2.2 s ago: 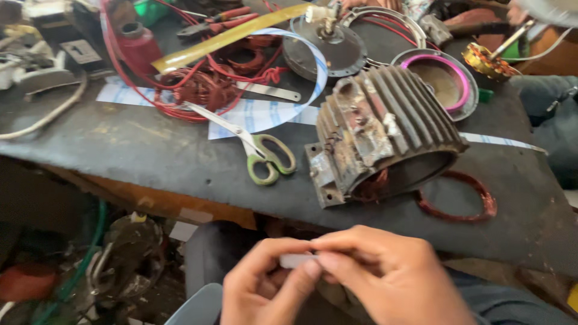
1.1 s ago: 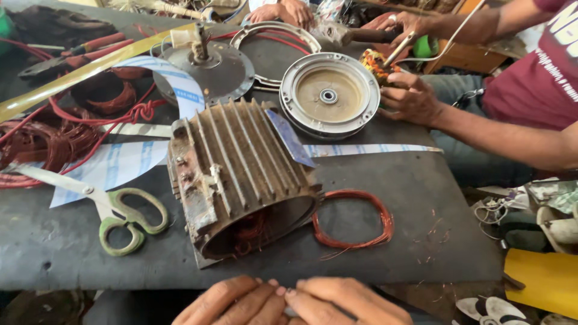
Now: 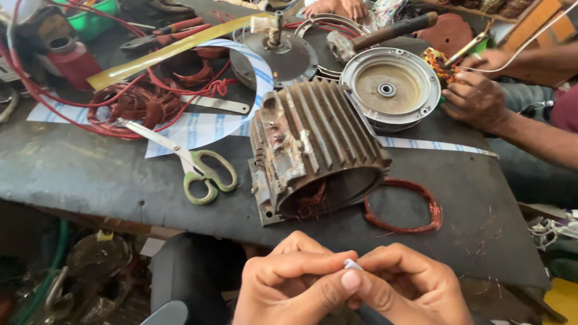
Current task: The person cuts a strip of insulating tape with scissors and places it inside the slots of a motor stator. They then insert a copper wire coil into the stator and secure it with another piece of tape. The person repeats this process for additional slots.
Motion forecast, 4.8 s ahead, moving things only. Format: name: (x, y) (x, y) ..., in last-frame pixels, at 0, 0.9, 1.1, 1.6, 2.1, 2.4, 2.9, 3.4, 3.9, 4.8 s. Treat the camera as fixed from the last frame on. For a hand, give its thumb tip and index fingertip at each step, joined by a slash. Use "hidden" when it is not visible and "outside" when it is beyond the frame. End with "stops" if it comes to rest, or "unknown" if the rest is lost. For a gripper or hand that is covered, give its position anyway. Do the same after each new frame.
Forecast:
small white folded insulation strip: (352, 265) (330, 263) (334, 264) (332, 234) (329, 202) (328, 210) (326, 209) (321, 207) (320, 210) (326, 210)
finned metal motor stator housing: (318, 146) (318, 146) (318, 146) (318, 146) (318, 146) (330, 145) (326, 149) (326, 147) (325, 143) (318, 147)
left hand: (349, 281)/(351, 262) (327, 275)/(333, 257) (329, 272)/(334, 257) (320, 260)/(326, 249) (240, 104)/(245, 101) (294, 123)/(301, 124) (285, 135)/(299, 122) (284, 133)/(298, 120) (284, 128)/(295, 124) (280, 126)/(290, 124)
right hand: (359, 281)/(357, 272) (343, 275)/(330, 272) (350, 277)/(335, 272) (330, 270)/(322, 262) (317, 192)/(331, 194) (311, 190)/(323, 195) (304, 192)/(326, 192) (302, 189)/(321, 193) (302, 189)/(316, 194) (312, 190)/(321, 191)

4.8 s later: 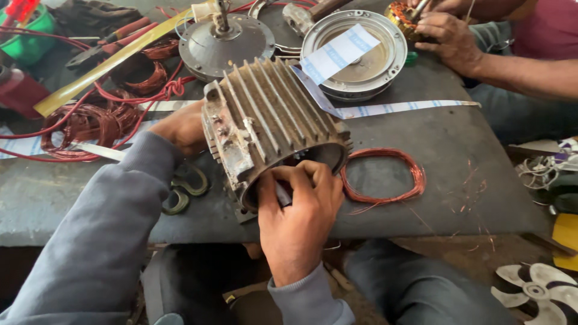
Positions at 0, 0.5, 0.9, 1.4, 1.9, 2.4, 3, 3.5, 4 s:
small white folded insulation strip: (282, 193) (271, 188) hidden hidden hidden hidden hidden hidden hidden
left hand: (236, 118)/(248, 113) (235, 118)/(246, 116) (236, 111)/(248, 105) (239, 112)/(250, 107) (239, 112)/(249, 107) (239, 115)/(249, 106) (231, 127)/(248, 120) (231, 133)/(242, 129) (229, 123)/(239, 120)
right hand: (264, 176)/(273, 175) (260, 184)/(268, 176) (259, 174)/(269, 172) (264, 176)/(276, 179) (270, 176)/(277, 175) (272, 175)/(280, 175) (275, 184)/(279, 165) (278, 190)/(277, 177) (296, 195)/(301, 173)

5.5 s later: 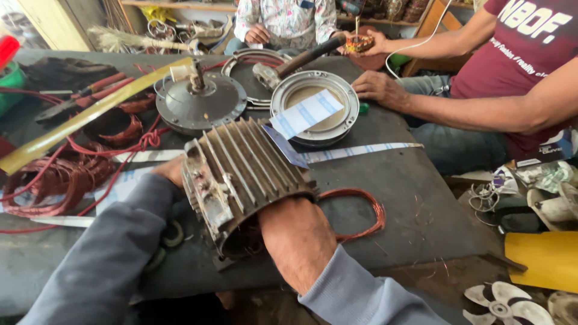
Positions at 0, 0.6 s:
finned metal motor stator housing: (248, 183) (238, 174)
left hand: (208, 179)/(210, 181) (196, 174)/(197, 173)

